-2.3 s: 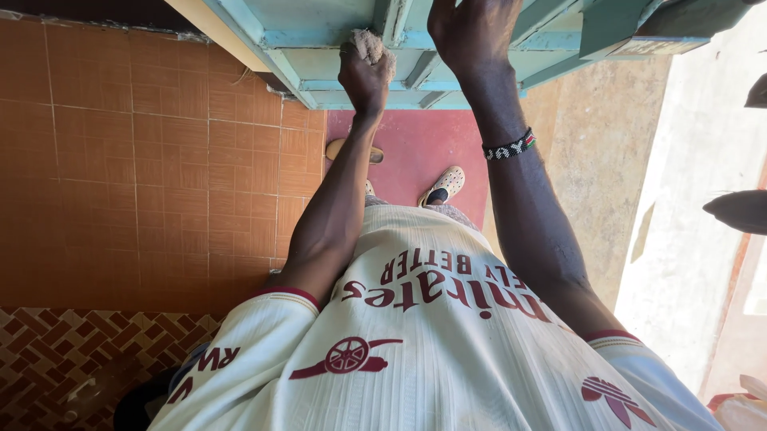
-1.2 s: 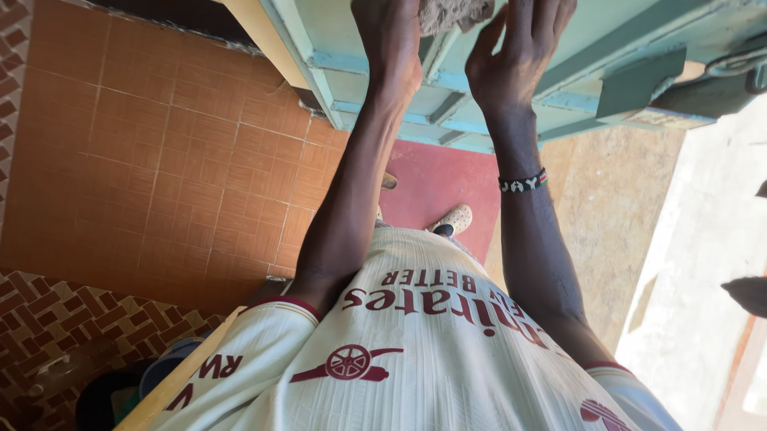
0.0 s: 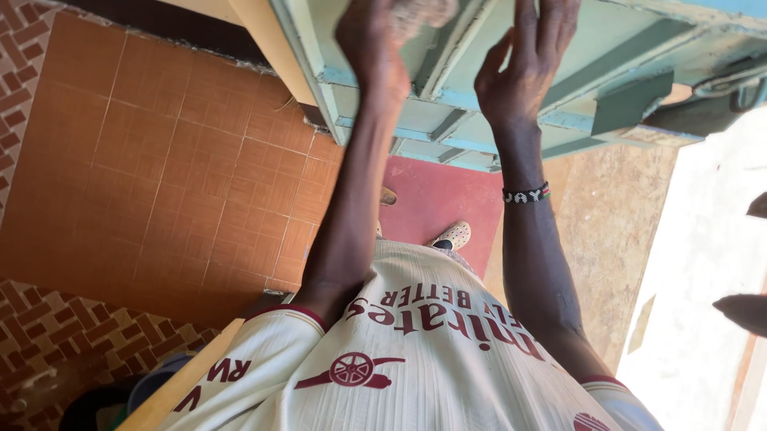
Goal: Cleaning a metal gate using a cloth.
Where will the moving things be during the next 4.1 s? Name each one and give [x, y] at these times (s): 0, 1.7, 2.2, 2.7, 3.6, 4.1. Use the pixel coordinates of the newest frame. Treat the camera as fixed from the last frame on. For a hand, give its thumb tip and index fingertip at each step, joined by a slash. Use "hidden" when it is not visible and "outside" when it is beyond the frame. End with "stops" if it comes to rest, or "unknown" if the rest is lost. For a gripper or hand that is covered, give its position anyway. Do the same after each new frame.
crumpled beige cloth: [419, 13] [317, 61] [322, 85] [380, 85] [417, 77] [438, 42]
left hand: outside [330, 70]/[311, 75] [331, 83]/[309, 87] [395, 92]/[376, 96] [423, 75]/[417, 82] [441, 20]/[437, 17]
right hand: [518, 39]/outside [514, 54]/[505, 29] unknown

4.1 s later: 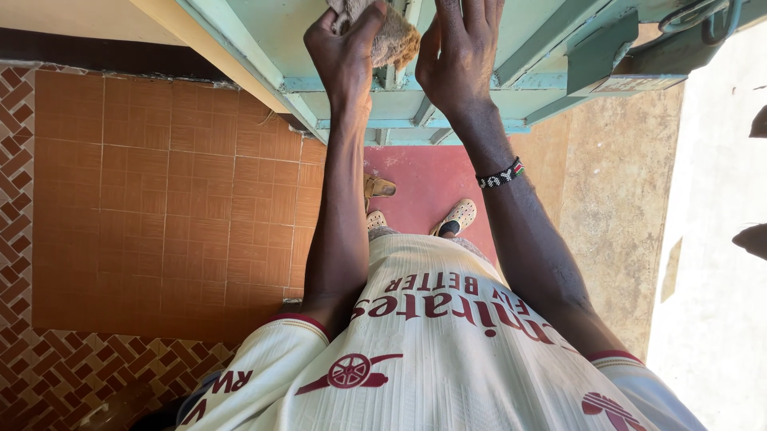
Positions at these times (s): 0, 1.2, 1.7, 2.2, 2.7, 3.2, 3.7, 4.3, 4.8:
crumpled beige cloth: [381, 31] [382, 17] [378, 15] [384, 7] [387, 6] [370, 2] [369, 39] [370, 55] [371, 75]
left hand: [378, 8]/[374, 5] [396, 20]/outside [396, 20]/[378, 1] [401, 4]/outside [406, 3]/outside [389, 1]/outside [385, 37]/[369, 29] [385, 51]/[370, 49] [381, 68]/[367, 72]

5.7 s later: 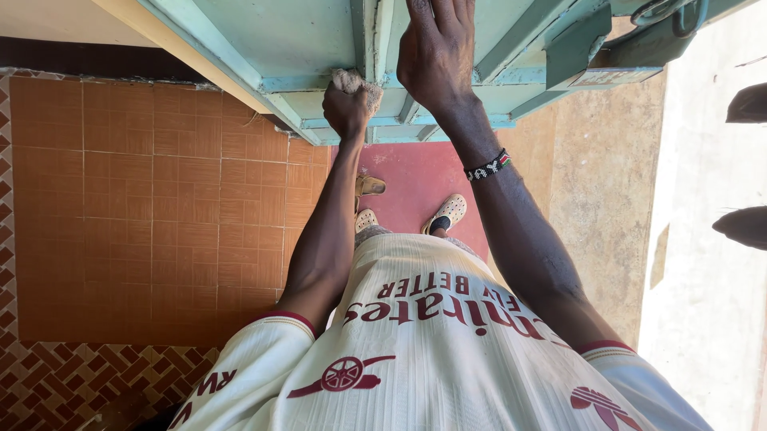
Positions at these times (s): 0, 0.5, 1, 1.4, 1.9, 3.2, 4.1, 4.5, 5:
crumpled beige cloth: [354, 86] [356, 75] [369, 86] [325, 85] [281, 93] [349, 83] [267, 3] [197, 2] [328, 25]
left hand: [363, 88]/[351, 87] [363, 76]/[355, 75] [378, 88]/[369, 87] [332, 88]/[319, 88] [288, 94]/[282, 94] [360, 91]/[346, 76] outside outside [339, 24]/[328, 22]
right hand: [426, 25]/outside [426, 27]/outside [432, 22]/outside [432, 23]/outside [432, 26]/outside [426, 27]/outside [429, 19]/outside [433, 16]/outside [412, 34]/outside

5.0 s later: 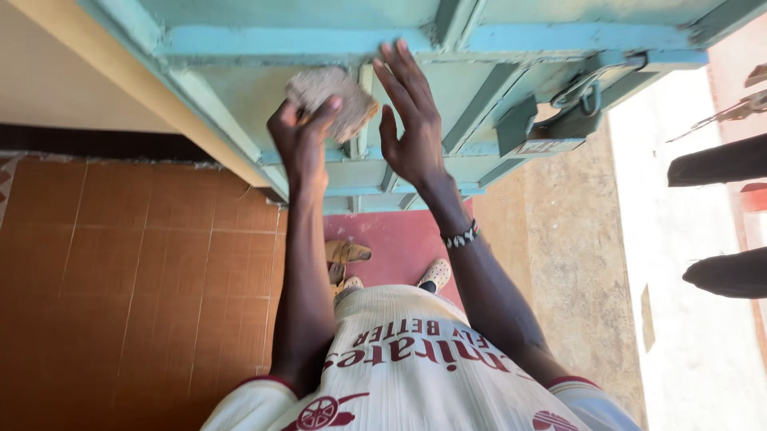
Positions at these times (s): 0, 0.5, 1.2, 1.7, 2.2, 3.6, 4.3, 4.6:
crumpled beige cloth: [330, 99] [397, 108] [368, 47] [394, 49] [364, 53] [230, 48] [315, 106] [496, 70]
left hand: [339, 99]/[329, 97] [365, 96]/[331, 75] [370, 84]/[323, 31] [358, 96]/[330, 36] [346, 90]/[321, 44] [231, 89]/[164, 30] [282, 93]/[245, 45] [404, 119]/[419, 93]
right hand: [397, 107]/[381, 62] [407, 110]/[393, 109] [365, 79]/[378, 29] [400, 74]/[406, 33] [374, 74]/[369, 37] [258, 62]/[230, 31] [338, 119]/[319, 80] [496, 88]/[517, 53]

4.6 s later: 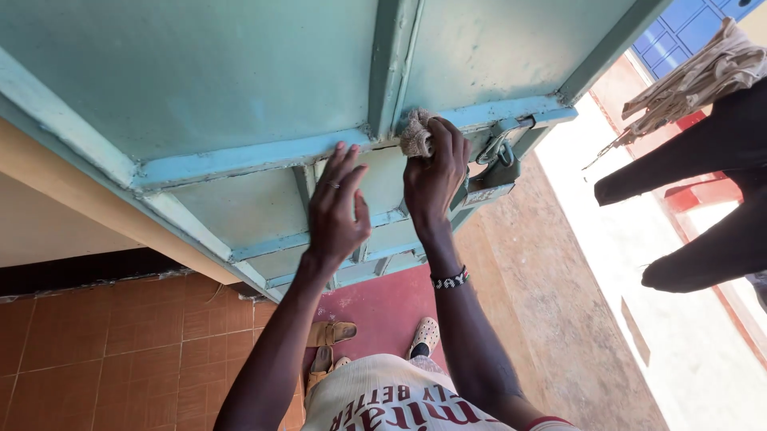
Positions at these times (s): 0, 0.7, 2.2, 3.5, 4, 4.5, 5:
crumpled beige cloth: [417, 134] [443, 160] [507, 137] [509, 125] [518, 115] [520, 131] [509, 144]
left hand: [353, 189]/[361, 166] [362, 207]/[352, 178] [396, 197]/[402, 163] [484, 177]/[463, 136] [482, 180]/[461, 138] [490, 183]/[463, 139] [493, 176]/[465, 138]
right hand: [421, 146]/[428, 119] [446, 180]/[438, 149] [527, 147]/[522, 117] [513, 126]/[506, 111] [533, 132]/[531, 98] [534, 138]/[526, 113] [532, 155]/[516, 123]

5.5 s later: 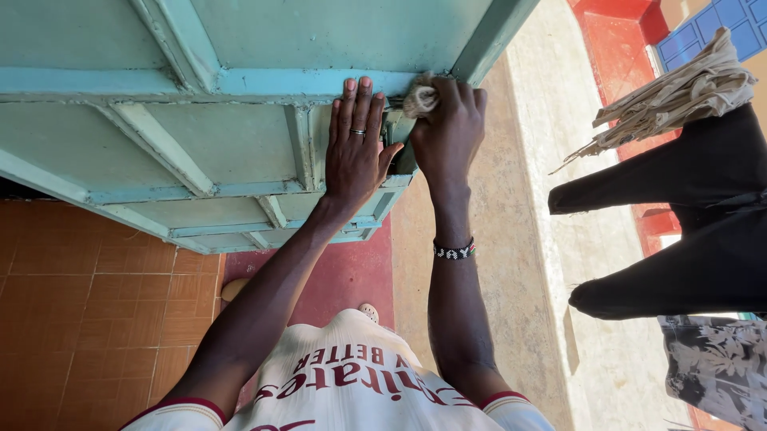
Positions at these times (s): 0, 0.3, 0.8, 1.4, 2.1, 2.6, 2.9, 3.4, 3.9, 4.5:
crumpled beige cloth: [421, 98] [446, 107] [440, 119] [446, 115] [454, 118] [445, 122] [459, 134] [448, 142] [407, 137] [432, 130]
left hand: [402, 145]/[377, 93] [403, 145]/[378, 94] [404, 148]/[381, 95] [400, 145]/[376, 96] [401, 144]/[376, 94] [397, 137]/[391, 96] [391, 142]/[407, 97] [403, 150]/[411, 106] [382, 131]/[395, 99] [391, 135]/[398, 100]
right hand: [440, 115]/[436, 84] [452, 117]/[452, 94] [445, 118]/[448, 99] [433, 114]/[435, 98] [443, 118]/[449, 97] [443, 131]/[453, 97] [449, 147]/[462, 117] [442, 151]/[464, 119] [415, 140]/[427, 113] [436, 143]/[445, 114]

